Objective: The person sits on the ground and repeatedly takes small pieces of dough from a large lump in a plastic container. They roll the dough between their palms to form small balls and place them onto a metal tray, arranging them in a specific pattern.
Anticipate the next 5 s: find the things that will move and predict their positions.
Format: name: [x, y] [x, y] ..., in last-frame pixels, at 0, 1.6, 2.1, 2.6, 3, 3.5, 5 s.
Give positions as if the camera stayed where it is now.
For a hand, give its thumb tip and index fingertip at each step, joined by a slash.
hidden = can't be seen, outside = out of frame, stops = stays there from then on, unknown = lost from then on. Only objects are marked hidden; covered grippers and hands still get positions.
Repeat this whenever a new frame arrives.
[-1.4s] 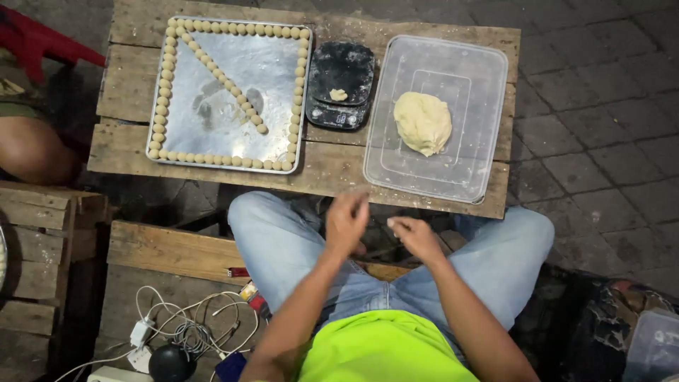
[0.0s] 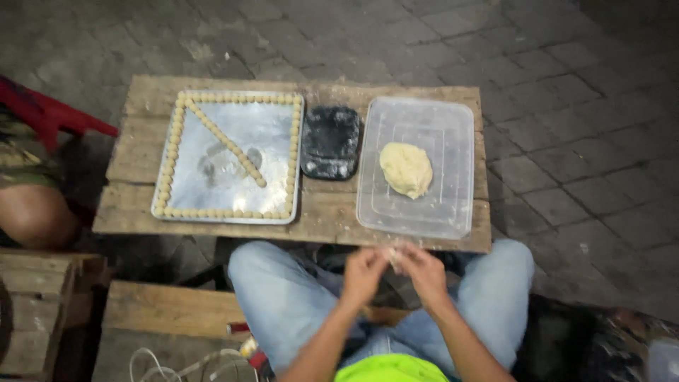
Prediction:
small dough piece: [394, 256] hidden hidden hidden hidden [261, 199] [265, 191]
left hand: [392, 256]/[390, 261] [368, 254]/[395, 244] [364, 256]/[383, 258] [375, 264]/[386, 262] [364, 250]/[373, 251] [273, 200]/[262, 194] [393, 249]/[396, 224]
right hand: [392, 256]/[396, 247] [367, 280]/[360, 236] [372, 245]/[360, 229] [366, 255]/[379, 230] [358, 244]/[362, 205] [384, 270]/[381, 254] [412, 201]/[432, 188]

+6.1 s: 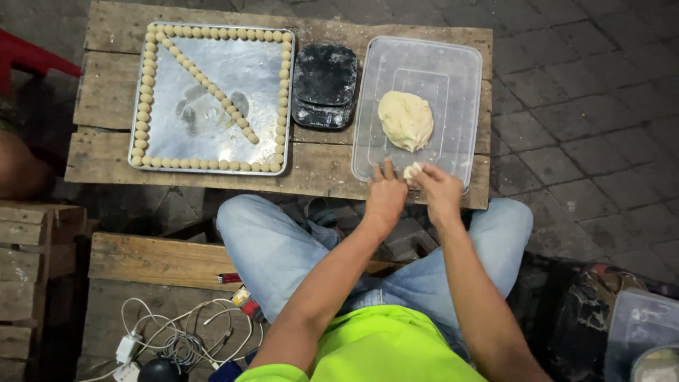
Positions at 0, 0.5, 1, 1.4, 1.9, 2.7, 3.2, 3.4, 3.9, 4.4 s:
small dough piece: [413, 172] [387, 194] [334, 74] [335, 84] [335, 84] [335, 84] [335, 84] [333, 82] [328, 78] [392, 171]
left hand: [399, 185]/[401, 177] [387, 198]/[388, 192] [330, 84]/[306, 78] [369, 233]/[365, 223] [369, 236]/[364, 231] [410, 140]/[406, 132] [387, 103]/[387, 100] [341, 74]/[341, 66] [346, 90]/[334, 85] [391, 168]/[393, 161]
right hand: [414, 170]/[417, 164] [423, 205]/[407, 198] [404, 211]/[394, 206] [390, 221]/[389, 219] [381, 239]/[385, 235] [389, 234]/[388, 235] [387, 231]/[390, 233] [388, 229]/[389, 226] [398, 225]/[393, 225] [401, 201]/[402, 187]

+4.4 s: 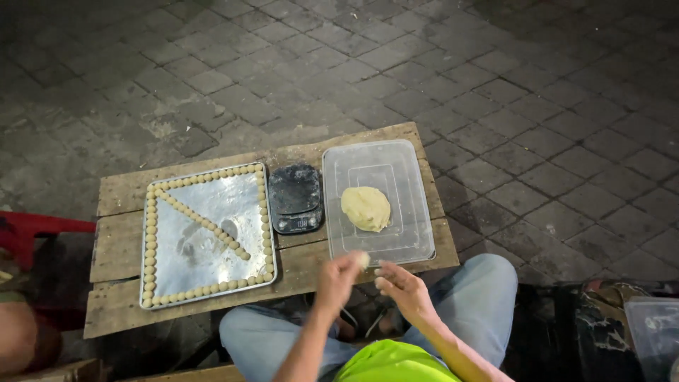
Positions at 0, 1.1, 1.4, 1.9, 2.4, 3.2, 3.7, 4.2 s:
small dough piece: [363, 260] [351, 295] hidden hidden hidden hidden [255, 280] hidden
left hand: [360, 259]/[362, 251] [357, 291]/[361, 287] [321, 320]/[312, 277] [300, 261]/[328, 247] [315, 317]/[338, 274] [327, 286]/[336, 276] [261, 282]/[253, 275] [253, 262]/[244, 263]
right hand: [380, 280]/[378, 267] [352, 292]/[349, 268] [329, 310]/[316, 259] [319, 310]/[302, 277] [300, 327]/[283, 286] [308, 305]/[296, 277] [370, 309]/[364, 294] [375, 305]/[373, 290]

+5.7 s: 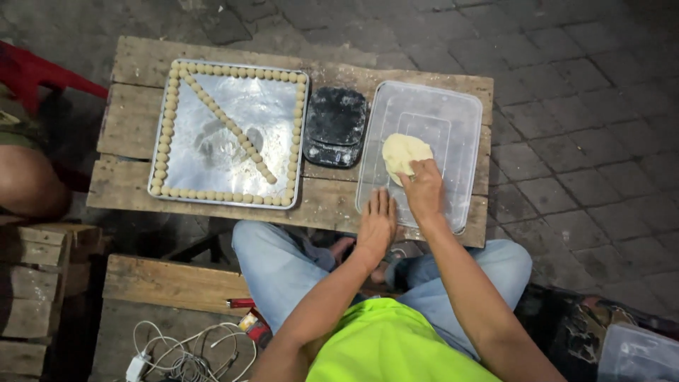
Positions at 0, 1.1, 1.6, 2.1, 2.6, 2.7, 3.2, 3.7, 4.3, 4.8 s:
small dough piece: hidden [413, 176] [376, 209] [333, 132] [327, 122] [327, 122] [327, 122] [331, 121] [380, 218] [351, 196]
left hand: [402, 231]/[393, 200] [399, 217]/[393, 198] [378, 216]/[374, 204] [331, 136]/[327, 135] [365, 231]/[368, 224] [367, 256]/[370, 249] [362, 229]/[360, 224] [332, 123]/[321, 118] [381, 222]/[379, 213] [354, 198]/[350, 189]
right hand: [399, 176]/[410, 163] [411, 175]/[418, 166] [385, 209]/[384, 202] [401, 222]/[396, 218] [396, 228]/[395, 226] [394, 225]/[394, 223] [390, 225]/[393, 222] [399, 221]/[401, 217] [390, 216]/[392, 211] [409, 182]/[413, 178]

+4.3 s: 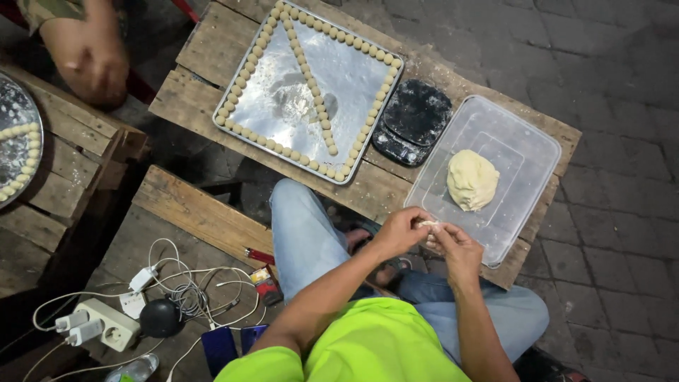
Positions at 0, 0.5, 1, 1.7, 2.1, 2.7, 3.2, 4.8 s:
small dough piece: [429, 225] [415, 194] [413, 116] [414, 118] [416, 118] [426, 243] [427, 243] hidden
left hand: [430, 229]/[431, 220] [418, 198]/[416, 187] [414, 118]/[409, 108] [405, 212]/[401, 210] [415, 120]/[407, 111] [425, 244]/[421, 231] [432, 246]/[431, 245] [435, 242]/[470, 224]
right hand: [438, 227]/[440, 223] [473, 201]/[478, 198] [478, 201]/[484, 193] [421, 248]/[424, 243] [421, 253]/[423, 247] [435, 243]/[438, 236] [431, 247]/[438, 237] [413, 286]/[428, 244]

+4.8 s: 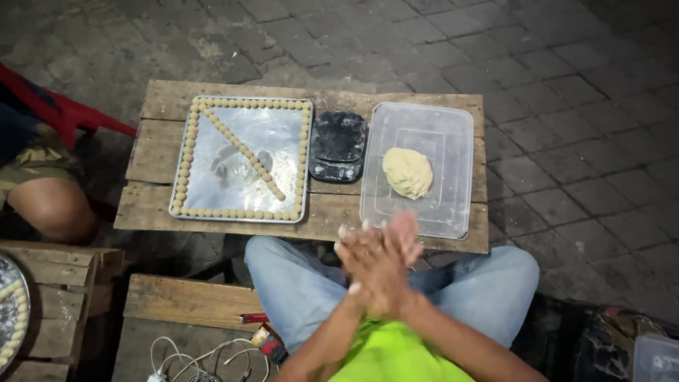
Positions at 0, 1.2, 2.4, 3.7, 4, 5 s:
left hand: [367, 235]/[395, 208] [364, 282]/[355, 231] [288, 204]/[280, 199] [254, 179]/[264, 172] [255, 183]/[266, 177] [253, 176]/[260, 169]
right hand: [354, 279]/[349, 239] [368, 246]/[369, 206] [394, 263]/[394, 247] [393, 259]/[393, 244] stops

